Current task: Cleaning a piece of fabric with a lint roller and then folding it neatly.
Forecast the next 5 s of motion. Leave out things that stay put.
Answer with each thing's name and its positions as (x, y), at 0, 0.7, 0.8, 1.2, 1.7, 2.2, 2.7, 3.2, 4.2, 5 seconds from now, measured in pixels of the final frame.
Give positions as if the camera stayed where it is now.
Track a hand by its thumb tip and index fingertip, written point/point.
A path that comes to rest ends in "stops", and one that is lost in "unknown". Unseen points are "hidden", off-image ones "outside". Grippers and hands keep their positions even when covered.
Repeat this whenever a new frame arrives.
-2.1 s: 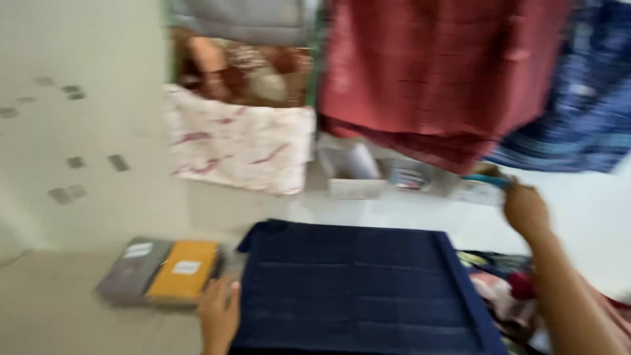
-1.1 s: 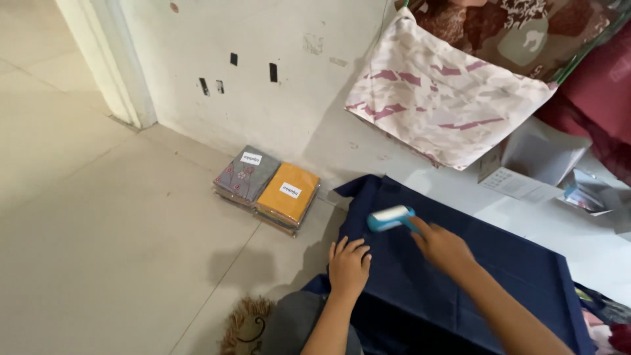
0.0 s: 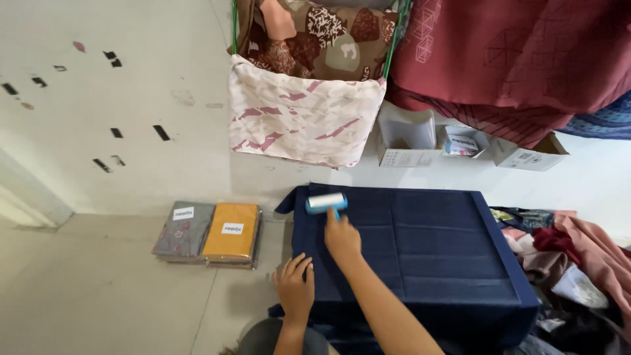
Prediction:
blue lint roller: (327, 205) (394, 283) (383, 256) (356, 195) (411, 299) (390, 196) (433, 302) (425, 196) (458, 205) (503, 281)
left hand: (309, 267)/(311, 260) (311, 262)/(308, 260) (320, 251)/(313, 245) (336, 240)/(324, 224) (335, 241)/(323, 223) (334, 244)/(323, 226) stops
right hand: (329, 226)/(331, 209) (399, 314)/(398, 288) (389, 289)/(390, 265) (357, 217)/(359, 201) (422, 339)/(418, 311) (390, 219)/(393, 203) (446, 344)/(448, 315) (430, 219)/(429, 205) (461, 228)/(462, 215) (508, 315)/(513, 295)

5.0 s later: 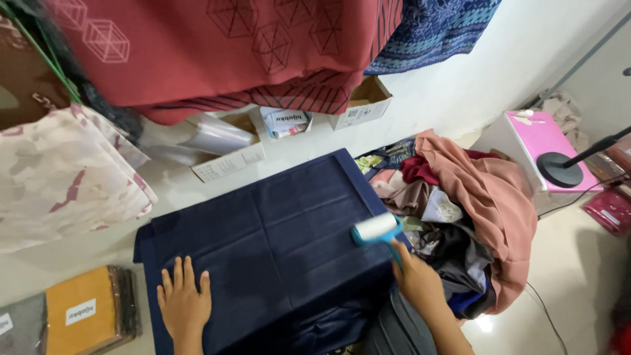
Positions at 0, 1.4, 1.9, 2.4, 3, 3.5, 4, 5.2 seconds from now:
blue lint roller: (381, 233) (338, 253) (185, 303) (345, 234) (380, 96) (384, 113) stops
navy blue fabric: (276, 251) (276, 251) (276, 251) (276, 251) (276, 251) (276, 251) (274, 269) (276, 254)
left hand: (205, 275)/(186, 257) (181, 301)/(173, 283) (177, 313)/(171, 292) (179, 314)/(172, 293) (183, 300)/(174, 280) (178, 283)/(171, 268) outside outside
right hand: (391, 264)/(391, 242) (375, 247)/(359, 231) (227, 281)/(206, 272) (378, 231)/(367, 215) (396, 122)/(403, 101) (390, 113)/(394, 99) (400, 264)/(399, 259) (391, 270)/(389, 266)

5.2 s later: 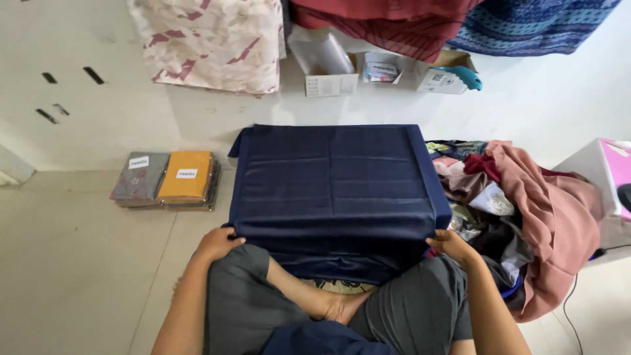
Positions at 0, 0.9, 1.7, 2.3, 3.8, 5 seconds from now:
blue lint roller: (459, 74) (459, 74) (459, 74) (455, 64) (325, 192) (335, 169)
navy blue fabric: (332, 187) (337, 187) (334, 189) (333, 160) stops
left hand: (246, 240)/(239, 238) (240, 119)/(234, 118) (251, 138)/(247, 137) (238, 162)/(233, 154) (247, 187)/(243, 173) (276, 167)/(267, 153)
right hand: (424, 240)/(423, 237) (441, 118)/(446, 115) (414, 139)/(417, 137) (468, 80)/(472, 71) (341, 220)/(338, 203) (343, 198)/(346, 182)

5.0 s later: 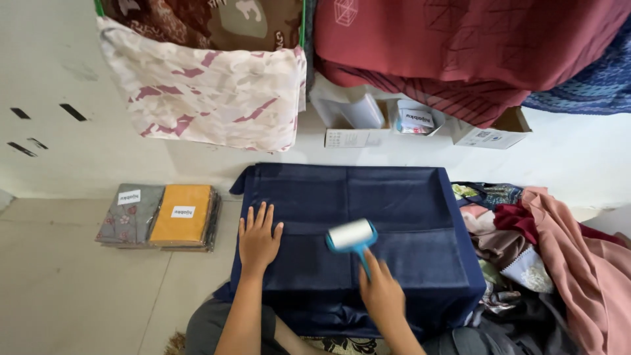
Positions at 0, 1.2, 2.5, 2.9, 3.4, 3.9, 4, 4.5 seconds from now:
blue lint roller: (353, 239) (368, 194) (388, 173) (425, 278) (425, 186) (444, 237) (456, 270) (529, 144)
right hand: (360, 270)/(364, 249) (372, 215)/(376, 202) (390, 195)/(397, 181) (432, 316)/(440, 295) (427, 208)/(435, 196) (451, 268)/(459, 251) (464, 303)/(473, 283) (549, 194)/(561, 175)

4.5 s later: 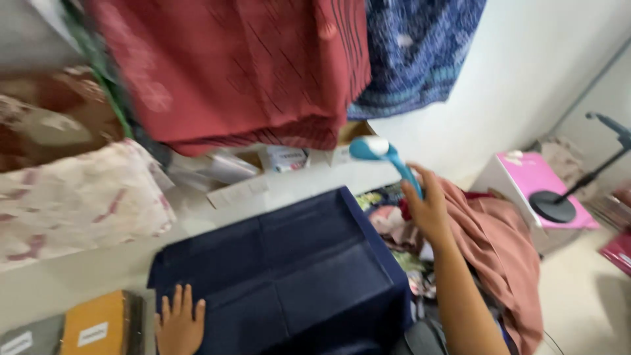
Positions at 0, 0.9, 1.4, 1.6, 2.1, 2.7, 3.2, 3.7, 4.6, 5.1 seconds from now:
navy blue fabric: (274, 276) (274, 276) (277, 286) (277, 284) (277, 281) (276, 283) (275, 293) (275, 275) (269, 276) (262, 274)
left hand: (202, 302)/(187, 284) (168, 317)/(169, 304) outside outside outside outside (125, 306)/(126, 315) (157, 247)/(153, 253) (157, 253)/(161, 252) (173, 281)/(162, 272)
right hand: (405, 186)/(407, 168) (394, 227)/(392, 218) (404, 298)/(400, 293) (401, 295)/(398, 293) (396, 292)/(401, 289) (402, 298)/(404, 296) (385, 206)/(385, 194) (352, 187)/(350, 184) (335, 179)/(337, 182) (341, 220)/(341, 208)

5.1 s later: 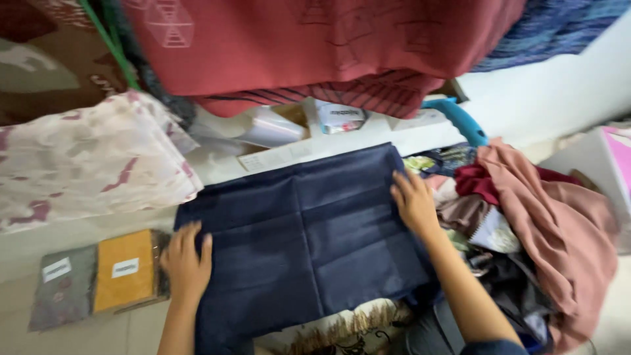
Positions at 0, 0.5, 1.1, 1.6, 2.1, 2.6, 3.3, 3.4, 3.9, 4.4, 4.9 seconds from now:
blue lint roller: (454, 113) (443, 101) (302, 284) (283, 300) (443, 266) (266, 213) (338, 286) (334, 261) (307, 185) (372, 276) (361, 160)
left hand: (206, 237)/(194, 226) (205, 285)/(193, 267) (194, 294)/(193, 279) (211, 290)/(206, 271) (213, 288)/(202, 270) (245, 263)/(227, 244) (248, 261)/(231, 241) (247, 262)/(231, 241) stops
right hand: (395, 186)/(398, 173) (457, 106)/(468, 89) (338, 281)/(334, 263) (310, 302)/(295, 289) (471, 290)/(465, 261) (276, 236)/(272, 218) (352, 321)/(350, 294) (345, 295)/(344, 271) (314, 210)/(315, 192) (383, 316)/(386, 289) (362, 182)/(368, 165)

